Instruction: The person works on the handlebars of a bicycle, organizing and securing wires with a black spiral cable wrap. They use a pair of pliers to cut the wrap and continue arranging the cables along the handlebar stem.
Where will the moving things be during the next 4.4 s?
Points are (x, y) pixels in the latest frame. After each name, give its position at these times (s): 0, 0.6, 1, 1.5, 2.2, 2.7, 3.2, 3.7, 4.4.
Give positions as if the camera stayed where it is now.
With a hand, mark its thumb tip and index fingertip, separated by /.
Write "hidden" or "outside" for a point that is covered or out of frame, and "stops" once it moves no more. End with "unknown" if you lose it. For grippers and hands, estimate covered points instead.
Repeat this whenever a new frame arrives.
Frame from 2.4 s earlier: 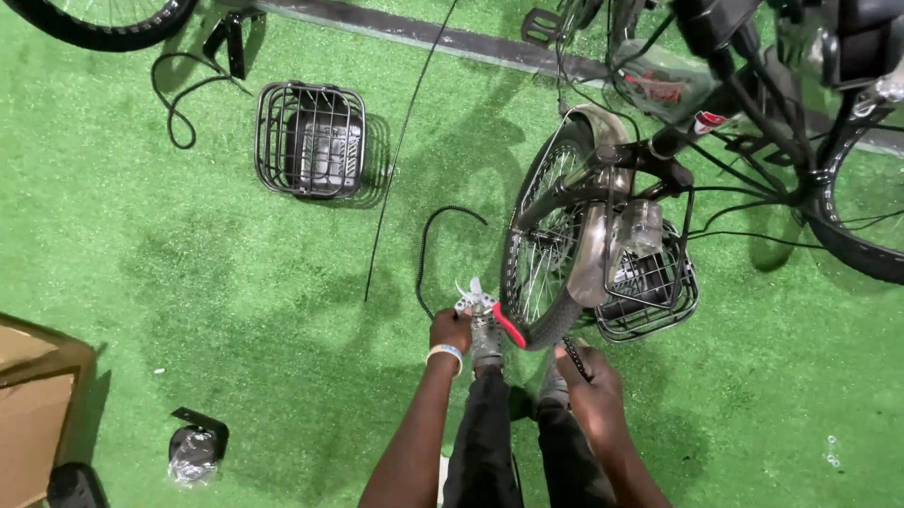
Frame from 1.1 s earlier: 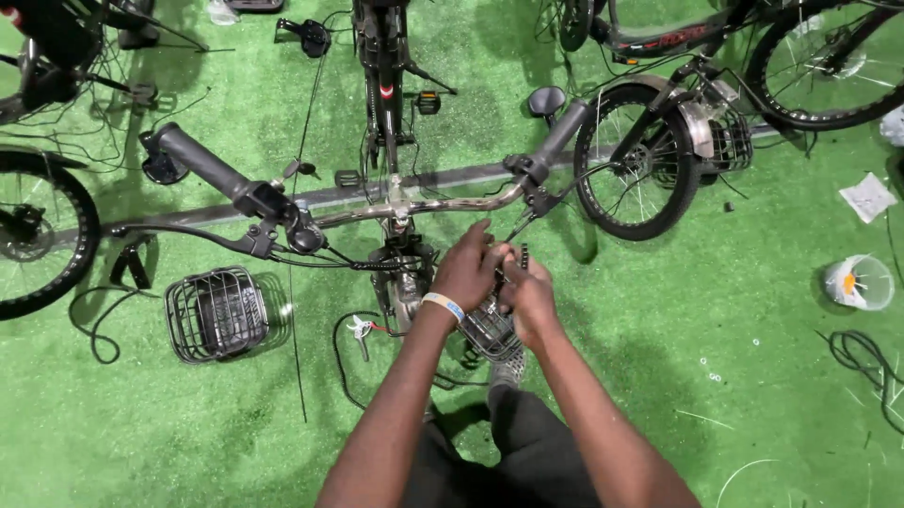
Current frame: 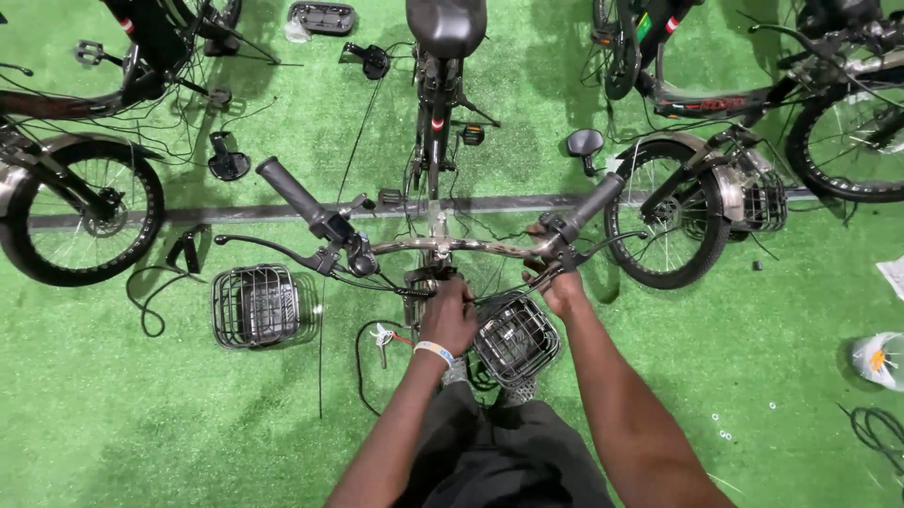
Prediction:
short black spiral cable wrap: (544, 277) (514, 314) (556, 296) (540, 287) (541, 283) (525, 298) (526, 297) (521, 296) (536, 304)
left hand: (469, 306)/(468, 300) (521, 288)/(527, 289) (512, 297)/(522, 300) (516, 287)/(522, 286) (519, 286)/(532, 276) (510, 288)/(526, 279) (515, 285)/(527, 281) (517, 282)/(518, 285) (525, 285)/(530, 288)
right hand: (543, 251)/(541, 240) (498, 316)/(497, 300) (538, 294)/(537, 294) (542, 272)/(532, 277) (537, 273)/(530, 280) (534, 295)/(532, 290) (531, 280)/(526, 284) (531, 287)/(532, 287) (531, 306)/(531, 295)

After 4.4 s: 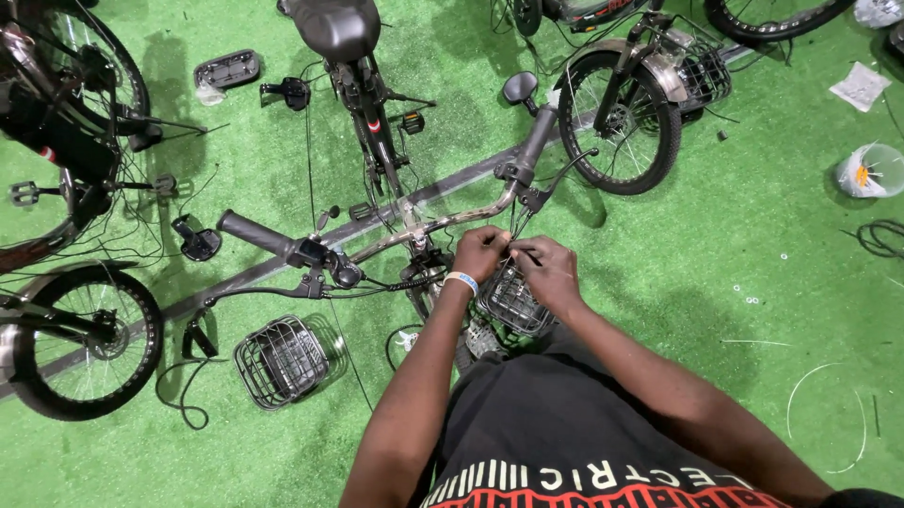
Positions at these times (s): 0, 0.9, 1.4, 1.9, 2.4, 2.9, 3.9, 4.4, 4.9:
short black spiral cable wrap: (520, 253) (499, 246) (501, 241) (512, 249) (511, 250) (508, 244) (507, 245) (509, 242) (501, 247)
left hand: (505, 239)/(511, 239) (503, 238)/(492, 238) (494, 229)/(489, 235) (509, 247)/(515, 258) (495, 239)/(499, 238) (502, 239)/(506, 241) (504, 252)/(502, 263) (502, 241)/(507, 242) (492, 248)/(492, 247)
right hand: (514, 255)/(510, 246) (511, 243)/(507, 241) (514, 223)/(514, 225) (501, 228)/(505, 224) (509, 244)/(515, 232) (513, 244)/(514, 237) (508, 240)/(508, 246) (517, 245)/(516, 244) (503, 252)/(504, 244)

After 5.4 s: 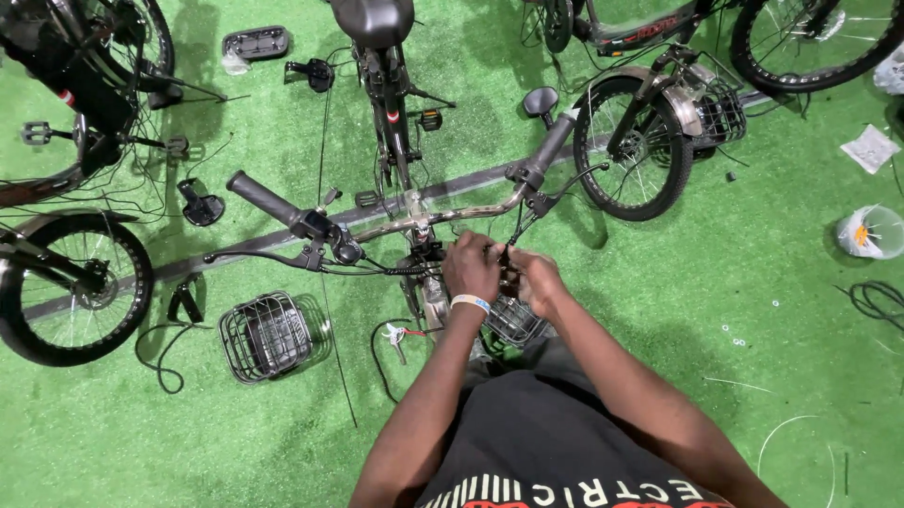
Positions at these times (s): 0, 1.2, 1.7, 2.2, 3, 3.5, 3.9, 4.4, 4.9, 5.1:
left hand: (498, 246)/(492, 251) (491, 254)/(469, 237) (501, 267)/(493, 266) (498, 261)/(503, 257) (486, 255)/(478, 248) (498, 280)/(495, 279) (488, 260)/(498, 259) (489, 261)/(480, 257) (490, 264)/(483, 268) (512, 281)/(507, 284)
right hand: (513, 250)/(509, 250) (507, 256)/(511, 250) (510, 249)/(512, 253) (515, 268)/(512, 264) (498, 266)/(501, 248) (500, 260)/(501, 258) (506, 267)/(508, 263) (506, 263)/(511, 252) (503, 252)/(498, 257) (506, 260)/(505, 259)

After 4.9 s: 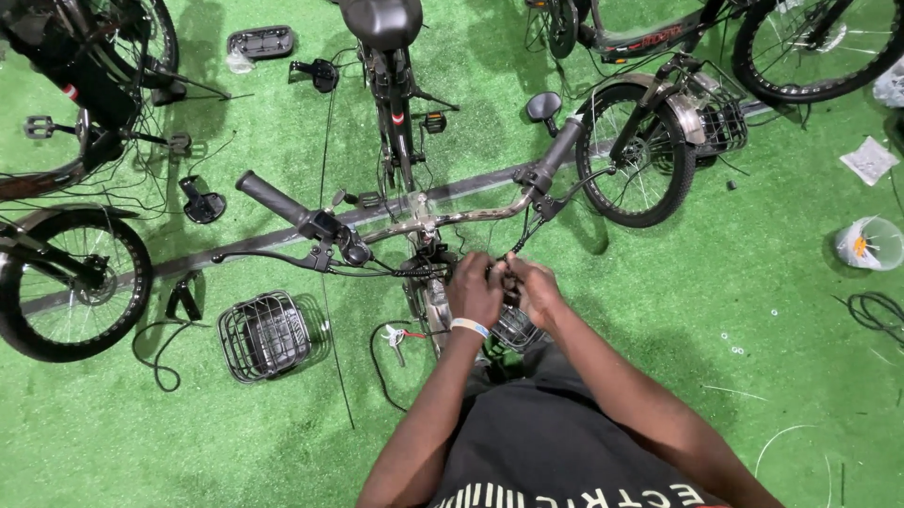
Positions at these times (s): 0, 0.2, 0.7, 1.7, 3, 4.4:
left hand: (499, 267)/(493, 270) (521, 284)/(516, 287) (498, 261)/(502, 264) (503, 280)/(505, 287) (501, 253)/(494, 254) (495, 271)/(490, 270)
right hand: (512, 255)/(507, 261) (514, 264)/(513, 262) (519, 271)/(520, 264) (508, 269)/(504, 270) (505, 262)/(509, 263) (502, 275)/(507, 267)

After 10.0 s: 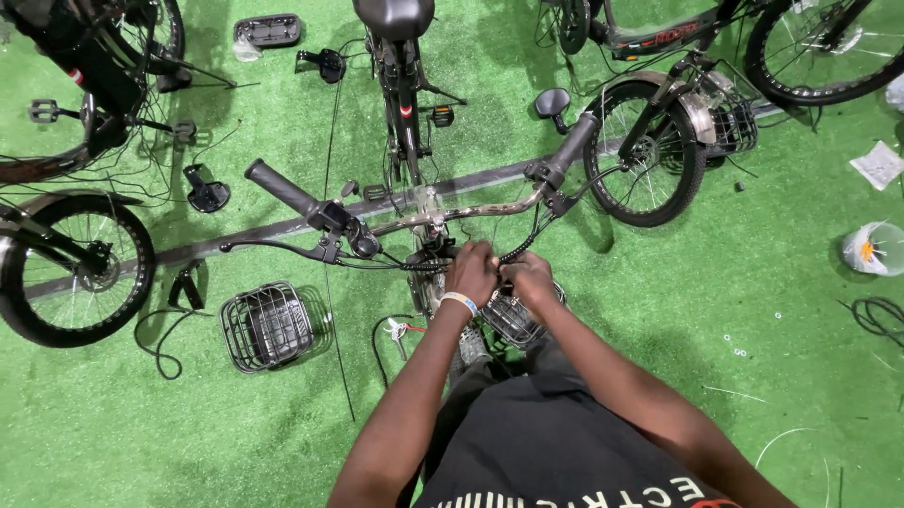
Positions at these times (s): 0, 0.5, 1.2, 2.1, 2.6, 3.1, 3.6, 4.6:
short black spiral cable wrap: (517, 250) (518, 251) (520, 252) (536, 230) (534, 231) (510, 253) (540, 243) (522, 264)
black bicycle with chrome handlebar: (428, 213) (428, 213) (428, 213) (450, 206) (451, 212) (435, 213) (444, 221) (426, 222)
left hand: (493, 261)/(489, 263) (490, 283)/(501, 277) (509, 265)/(500, 260) (521, 247)/(526, 240) (515, 248)/(519, 245) (475, 275)/(483, 264) (391, 300)/(385, 285) (465, 276)/(444, 257)
right hand: (504, 271)/(506, 264) (502, 267)/(507, 263) (510, 263)/(517, 258) (542, 229)/(545, 226) (539, 224)/(540, 218) (519, 245)/(520, 237) (514, 246)/(519, 238) (470, 275)/(462, 260)

